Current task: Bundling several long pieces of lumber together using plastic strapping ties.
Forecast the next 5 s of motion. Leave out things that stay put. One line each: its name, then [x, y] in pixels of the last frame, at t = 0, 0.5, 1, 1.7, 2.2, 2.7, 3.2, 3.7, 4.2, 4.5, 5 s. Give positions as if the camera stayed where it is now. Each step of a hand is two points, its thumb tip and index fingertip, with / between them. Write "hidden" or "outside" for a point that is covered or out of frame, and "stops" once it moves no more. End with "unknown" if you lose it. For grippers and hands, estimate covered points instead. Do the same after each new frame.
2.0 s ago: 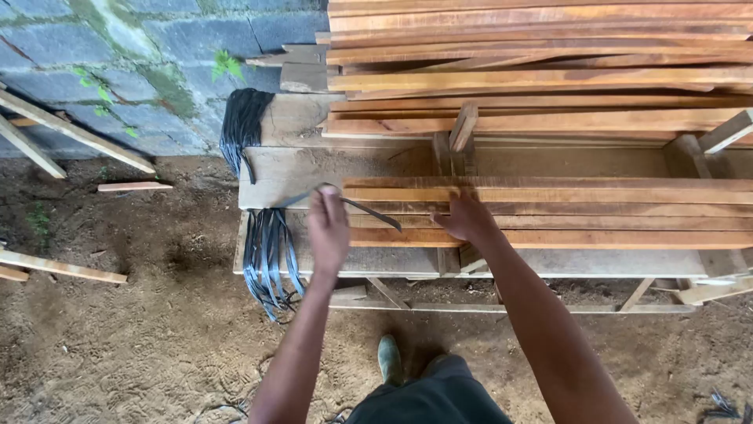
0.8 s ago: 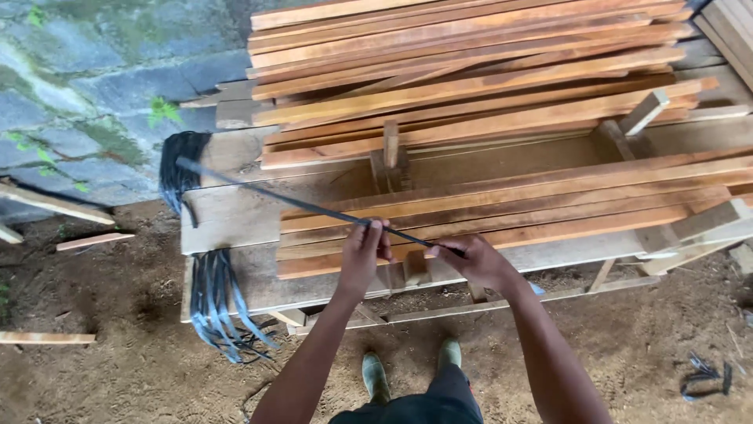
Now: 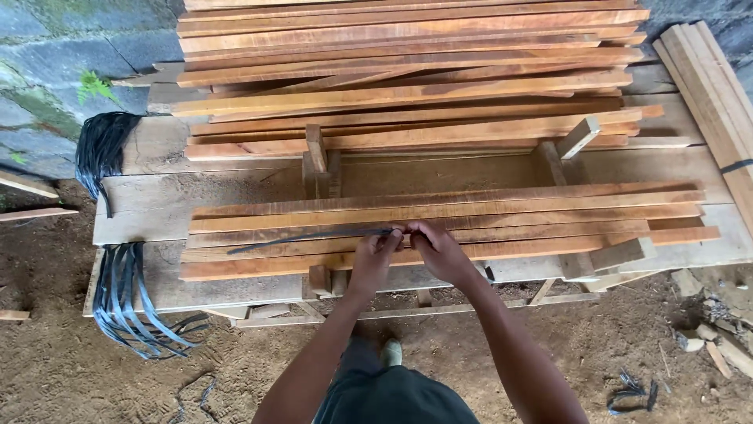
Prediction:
black plastic strapping tie: [371, 232] [436, 197] [427, 179] [424, 189] [399, 189] [392, 192] [395, 195] [399, 211] [396, 242] [375, 219] [367, 223]
left hand: [398, 235]/[401, 234] [403, 240]/[388, 213] [404, 242]/[390, 214] [402, 248]/[405, 238] [402, 275]/[399, 271] [399, 267]/[397, 259] [375, 281]/[381, 271] [374, 286]/[381, 279] [367, 300]/[381, 283] [372, 289]/[377, 278] [363, 203]/[361, 207]
right hand: [416, 238]/[402, 229] [437, 198]/[435, 195] [418, 178]/[423, 182] [411, 188]/[414, 187] [404, 194]/[399, 199] [395, 193]/[393, 199] [388, 192]/[397, 195] [402, 231]/[398, 228] [395, 226]/[388, 225] [372, 206]/[369, 197] [370, 186]/[373, 190]

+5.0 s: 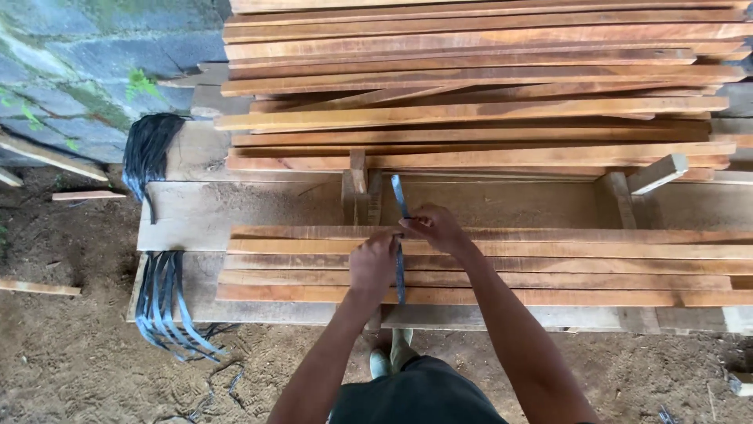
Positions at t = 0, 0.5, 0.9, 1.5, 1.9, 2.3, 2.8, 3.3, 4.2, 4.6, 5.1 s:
black plastic strapping tie: [400, 261] [400, 248] [404, 253] [406, 268] [403, 269] [398, 269] [393, 272] [393, 279] [401, 255] stops
left hand: [398, 240]/[395, 244] [402, 225]/[393, 232] [406, 229]/[397, 229] [416, 243]/[410, 227] [415, 238]/[411, 238] [398, 241]/[405, 244] [404, 242]/[403, 242] [404, 244]/[396, 243] [403, 221]/[410, 222] [407, 224]/[410, 227] [412, 226]/[408, 222]
right hand: [406, 220]/[410, 223] [406, 219]/[400, 218] [409, 228]/[407, 225] [411, 226]/[410, 232] [416, 220]/[411, 223] [416, 228]/[410, 226] [417, 240]/[411, 233] [415, 240]/[405, 232] [414, 230]/[408, 221] [415, 222]/[415, 216] [411, 213]/[415, 220]

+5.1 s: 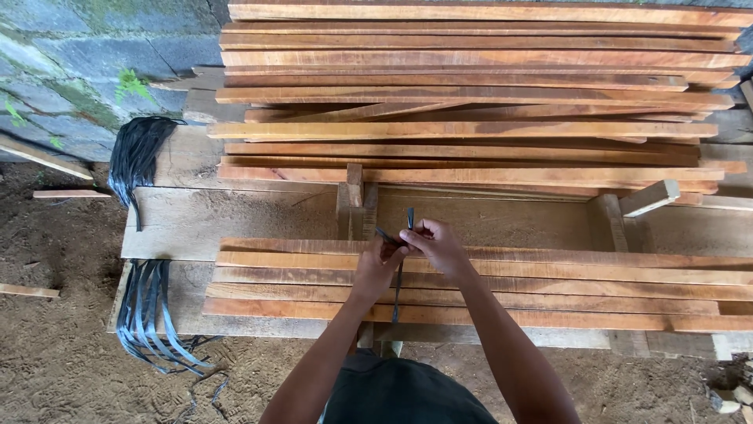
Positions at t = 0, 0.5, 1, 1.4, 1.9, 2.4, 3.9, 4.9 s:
left hand: [407, 247]/[403, 242] [396, 244]/[397, 252] [388, 245]/[393, 261] [392, 245]/[390, 255] [391, 249]/[389, 261] [397, 231]/[394, 252] [380, 240]/[380, 257] [381, 237]/[381, 260]
right hand: [406, 233]/[410, 241] [407, 241]/[409, 247] [413, 218]/[413, 223] [404, 239]/[403, 238] [406, 229]/[407, 229] [414, 210]/[405, 217] [383, 213]/[389, 225] [388, 210]/[387, 223]

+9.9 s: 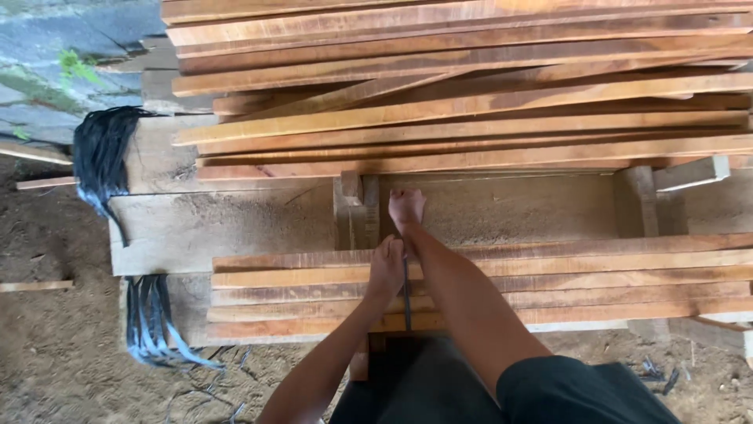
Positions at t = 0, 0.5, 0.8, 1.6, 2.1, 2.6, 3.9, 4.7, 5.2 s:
left hand: [401, 242]/[401, 261] [395, 225]/[394, 239] [382, 218]/[388, 224] [396, 250]/[391, 262] [393, 241]/[398, 250] [409, 250]/[405, 254] [405, 251]/[401, 248] [406, 260]/[392, 246] [401, 256]/[393, 256]
right hand: [400, 190]/[397, 205] [436, 240]/[435, 258] [416, 270]/[413, 256] [406, 274]/[401, 254] [414, 283]/[402, 259] [427, 258]/[423, 239] [412, 262]/[412, 261] [420, 258]/[410, 250] [408, 257]/[403, 250]

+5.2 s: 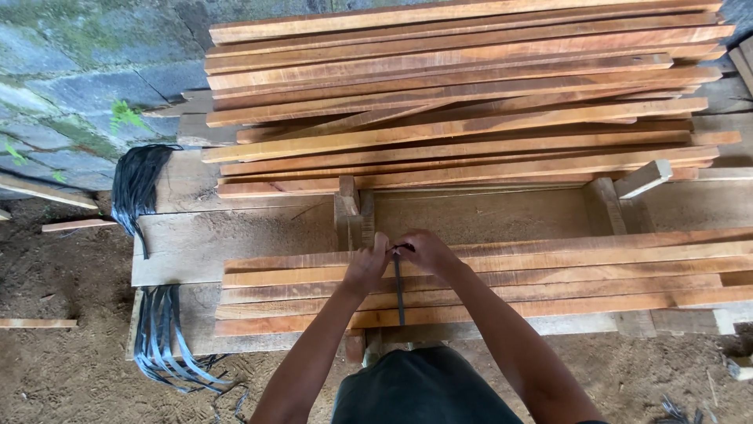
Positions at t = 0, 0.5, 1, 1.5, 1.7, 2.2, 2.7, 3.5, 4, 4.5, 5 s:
right hand: [398, 249]/[393, 244] [399, 251]/[399, 251] [397, 249]/[399, 252] [397, 246]/[402, 249] [398, 246]/[402, 249] [400, 245]/[405, 248] [403, 241]/[406, 241] [390, 234]/[396, 236] [394, 228]/[398, 233] [388, 214]/[387, 224] [393, 221]/[395, 225]

